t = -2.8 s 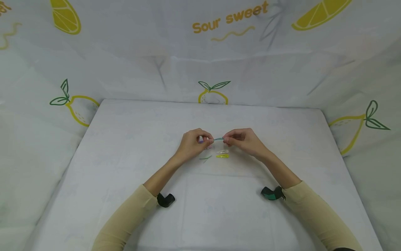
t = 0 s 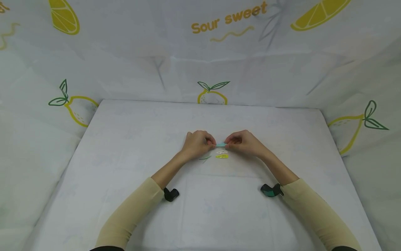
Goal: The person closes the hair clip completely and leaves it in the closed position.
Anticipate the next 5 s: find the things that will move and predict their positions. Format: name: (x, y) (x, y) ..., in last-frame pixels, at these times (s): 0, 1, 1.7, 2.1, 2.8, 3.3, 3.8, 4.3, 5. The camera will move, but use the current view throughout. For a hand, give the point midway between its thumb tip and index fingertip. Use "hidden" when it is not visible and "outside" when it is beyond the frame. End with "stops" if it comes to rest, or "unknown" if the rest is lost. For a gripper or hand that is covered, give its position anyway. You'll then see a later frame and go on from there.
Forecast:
left hand: (220, 146) (220, 148) (220, 148) (216, 147) (212, 151) (208, 157) (206, 162) stops
right hand: (231, 147) (231, 148) (231, 147) (228, 147) (220, 150) (215, 154) (214, 158) stops

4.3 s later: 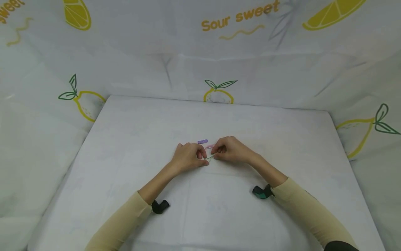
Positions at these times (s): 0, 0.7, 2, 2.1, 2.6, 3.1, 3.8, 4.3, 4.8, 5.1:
green hair clip: (209, 157) (209, 157) (209, 158) (209, 157) (210, 152) (212, 146) (216, 145) (216, 142) stops
left hand: (211, 162) (211, 161) (212, 162) (211, 161) (211, 156) (213, 150) (217, 147) (217, 146) stops
right hand: (219, 156) (218, 155) (219, 155) (219, 155) (219, 151) (221, 149) (224, 145) stops

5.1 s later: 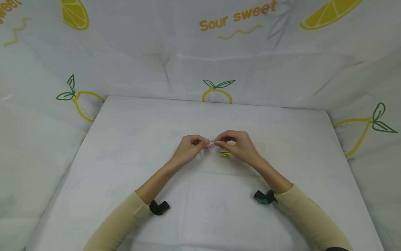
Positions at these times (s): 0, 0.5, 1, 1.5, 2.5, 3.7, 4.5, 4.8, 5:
green hair clip: (212, 141) (212, 142) (214, 144) (213, 144) (212, 149) (211, 152) stops
left hand: (214, 144) (213, 144) (213, 146) (213, 147) (210, 151) stops
right hand: (220, 144) (221, 144) (222, 145) (222, 146) (221, 152) stops

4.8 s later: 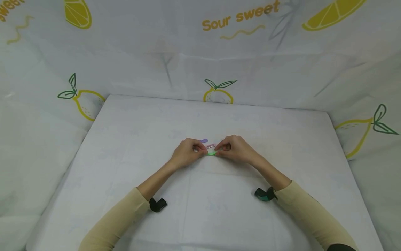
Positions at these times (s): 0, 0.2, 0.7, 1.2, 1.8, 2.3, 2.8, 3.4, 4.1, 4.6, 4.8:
pink hair clip: (211, 146) (211, 146) (211, 146) (211, 146) (211, 146) (211, 146) (210, 146) (209, 143) (210, 137) stops
left hand: (211, 153) (210, 152) (209, 146) (210, 146) (210, 147) (211, 147) (211, 149) (210, 147) (211, 140) stops
right hand: (221, 153) (221, 152) (220, 144) (218, 145) (218, 146) (219, 146) (218, 146) (218, 143) (219, 138) stops

